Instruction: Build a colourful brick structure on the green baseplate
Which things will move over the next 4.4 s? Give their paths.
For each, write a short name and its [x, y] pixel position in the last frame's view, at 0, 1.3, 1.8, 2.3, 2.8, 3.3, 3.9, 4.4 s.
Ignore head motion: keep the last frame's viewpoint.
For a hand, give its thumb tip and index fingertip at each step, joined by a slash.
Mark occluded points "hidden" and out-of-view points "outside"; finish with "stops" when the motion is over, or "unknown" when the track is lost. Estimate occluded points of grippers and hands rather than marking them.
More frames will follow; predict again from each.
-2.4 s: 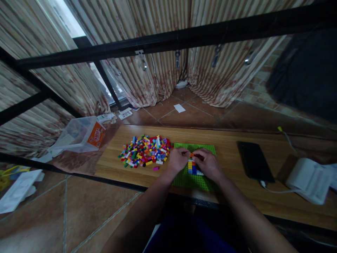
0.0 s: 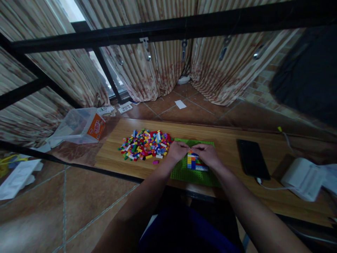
left hand: [188, 149]/[191, 150] [190, 150]/[191, 148] [158, 157]/[160, 151] [161, 152]/[162, 150] [161, 150]/[162, 150] [164, 148]/[163, 149] [189, 157]/[188, 163] [189, 158]/[191, 162]
right hand: [192, 149]/[190, 150] [199, 149]/[195, 149] [198, 149]/[195, 149] [197, 151]/[195, 149] [199, 149]/[195, 149] [201, 148]/[196, 149] [194, 163]/[193, 156] [203, 158]/[200, 155]

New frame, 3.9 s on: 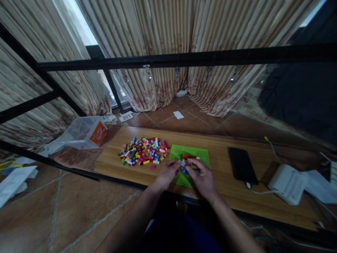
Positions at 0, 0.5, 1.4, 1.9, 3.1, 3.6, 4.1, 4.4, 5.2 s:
light blue brick: [183, 164] [184, 164] [189, 157] [191, 157] hidden hidden [191, 157] stops
dark green brick: hidden hidden hidden hidden hidden hidden hidden [150, 147] [189, 162]
left hand: [183, 161]/[183, 167] [183, 163]/[185, 166] [188, 153]/[190, 158] [188, 155]/[190, 157] unknown
right hand: [188, 167]/[187, 161] [196, 163]/[194, 160] [191, 157]/[189, 156] [191, 157]/[189, 157] [166, 155]/[164, 155] [135, 158]/[134, 155] [131, 156]/[132, 154] [148, 150]/[148, 145] [187, 165]/[186, 158]

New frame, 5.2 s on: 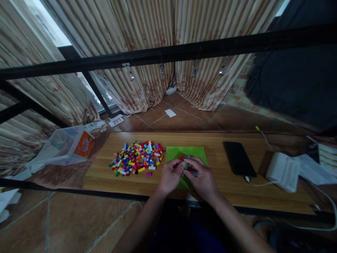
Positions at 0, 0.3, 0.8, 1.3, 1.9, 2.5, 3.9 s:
dark green brick: [186, 166] [195, 164] [203, 170] [202, 170] [198, 169] [198, 171] [201, 170]
left hand: [186, 163]/[187, 168] [175, 160]/[178, 163] [161, 159]/[166, 155] [181, 171]/[185, 165] [191, 178]/[193, 169] [195, 180]/[197, 171] [179, 180]/[181, 172]
right hand: [185, 170]/[183, 162] [194, 171]/[194, 161] [206, 174]/[200, 167] [203, 173]/[200, 166] [200, 171]/[199, 168] [201, 170]/[198, 167] [201, 173]/[201, 168]

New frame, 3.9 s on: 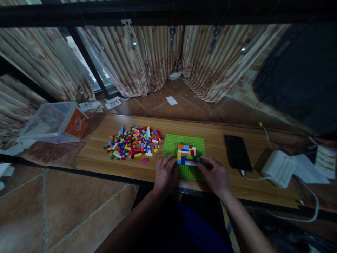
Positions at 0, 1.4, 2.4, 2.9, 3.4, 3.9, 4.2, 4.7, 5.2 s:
left hand: [175, 168]/[178, 160] [188, 171]/[192, 161] [193, 173]/[198, 160] [202, 180]/[198, 162] [202, 177]/[200, 162] [134, 144]/[133, 141] [138, 144]/[139, 144] [176, 160]/[178, 160] [176, 164]/[183, 157]
right hand: [198, 163]/[199, 158] [196, 161]/[195, 157] [203, 154]/[198, 155] [202, 158]/[198, 157] [201, 162]/[198, 160] stops

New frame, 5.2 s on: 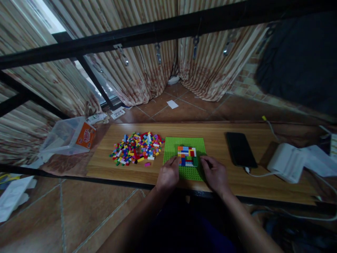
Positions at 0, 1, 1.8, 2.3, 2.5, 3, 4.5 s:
left hand: [177, 166]/[183, 158] [177, 167]/[178, 155] [175, 167]/[177, 155] [174, 167]/[173, 154] [175, 166]/[173, 153] [180, 164]/[174, 155] [185, 145]/[184, 146]
right hand: [203, 160]/[199, 159] [206, 160]/[202, 158] [181, 166]/[181, 163] [181, 166]/[181, 163] [181, 166]/[180, 163] [181, 165]/[180, 164] [195, 147]/[191, 146]

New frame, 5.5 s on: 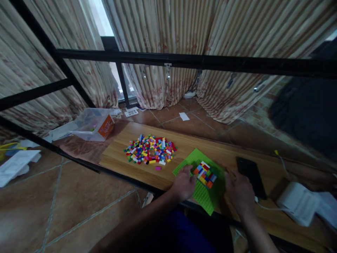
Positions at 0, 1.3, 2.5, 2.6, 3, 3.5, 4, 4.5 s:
left hand: [195, 175]/[194, 167] [162, 164]/[165, 162] [163, 159]/[163, 155] [164, 158]/[163, 156] [170, 156]/[170, 154] [193, 155]/[190, 163] stops
right hand: [224, 172]/[227, 170] [210, 165]/[209, 162] [212, 166]/[209, 163] [211, 166]/[209, 163] [213, 165]/[210, 162] [214, 164]/[209, 162] [212, 164]/[209, 162] [212, 165]/[209, 162]

